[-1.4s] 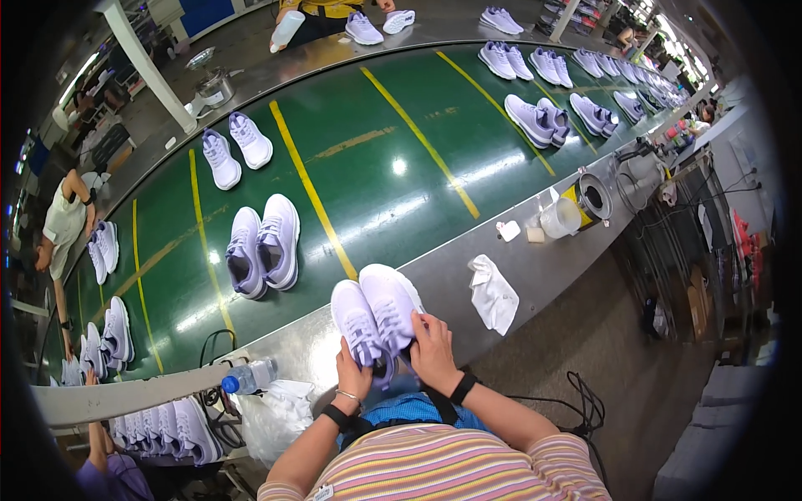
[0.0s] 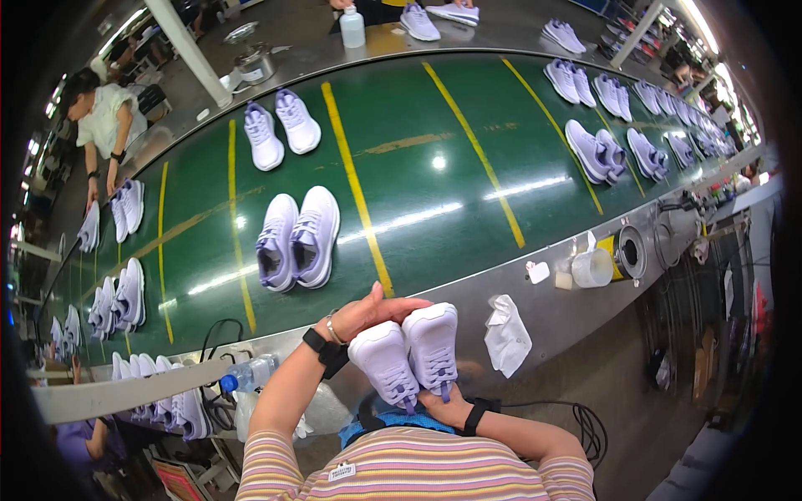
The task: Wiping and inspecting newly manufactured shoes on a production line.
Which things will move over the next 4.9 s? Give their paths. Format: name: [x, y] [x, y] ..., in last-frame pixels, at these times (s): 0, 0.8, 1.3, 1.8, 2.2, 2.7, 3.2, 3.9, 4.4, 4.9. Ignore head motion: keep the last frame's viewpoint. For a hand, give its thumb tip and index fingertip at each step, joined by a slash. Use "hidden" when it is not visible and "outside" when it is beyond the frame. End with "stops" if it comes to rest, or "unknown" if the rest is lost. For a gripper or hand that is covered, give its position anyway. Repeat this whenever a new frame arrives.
pair of lavender sneakers: [409, 354] [492, 165] [481, 172] stops
pair of lavender sneakers: [297, 238] [300, 243] [332, 333] [344, 355] [356, 351] [364, 356] [362, 359] [346, 365] [347, 358] [338, 349]
left hand: [377, 280]/[431, 307] [312, 297]/[301, 277] [364, 401]/[347, 386] [382, 418]/[369, 398] [341, 388]/[316, 371] [329, 376]/[336, 368] [324, 384]/[326, 370] [291, 387]/[279, 359] [312, 369]/[305, 345] [282, 343]/[303, 345]
right hand: [417, 393]/[412, 383] [510, 222]/[503, 203] [394, 358]/[393, 315] [369, 403]/[385, 347] [395, 370]/[400, 332] [412, 359]/[407, 342] [418, 359]/[412, 338] [428, 368]/[417, 341] [391, 366]/[395, 328] [392, 322]/[384, 320]

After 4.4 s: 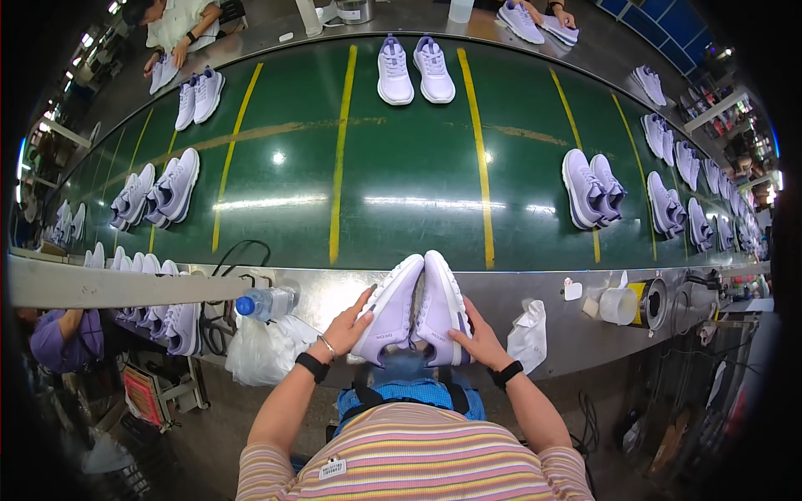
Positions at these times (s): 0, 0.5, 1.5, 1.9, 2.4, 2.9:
pair of lavender sneakers: [415, 313] [409, 302] [444, 223] [461, 171] [517, 179] [517, 179]
left hand: [370, 315]/[367, 288] [346, 280]/[363, 288] [392, 212]/[422, 217] [438, 185]/[445, 187] [227, 348]/[224, 346] [197, 345]/[191, 331]
right hand: [451, 333]/[462, 298] [471, 291]/[456, 287] [498, 231]/[474, 221] [483, 193]/[485, 187] [546, 220]/[543, 224] [458, 289]/[461, 281]

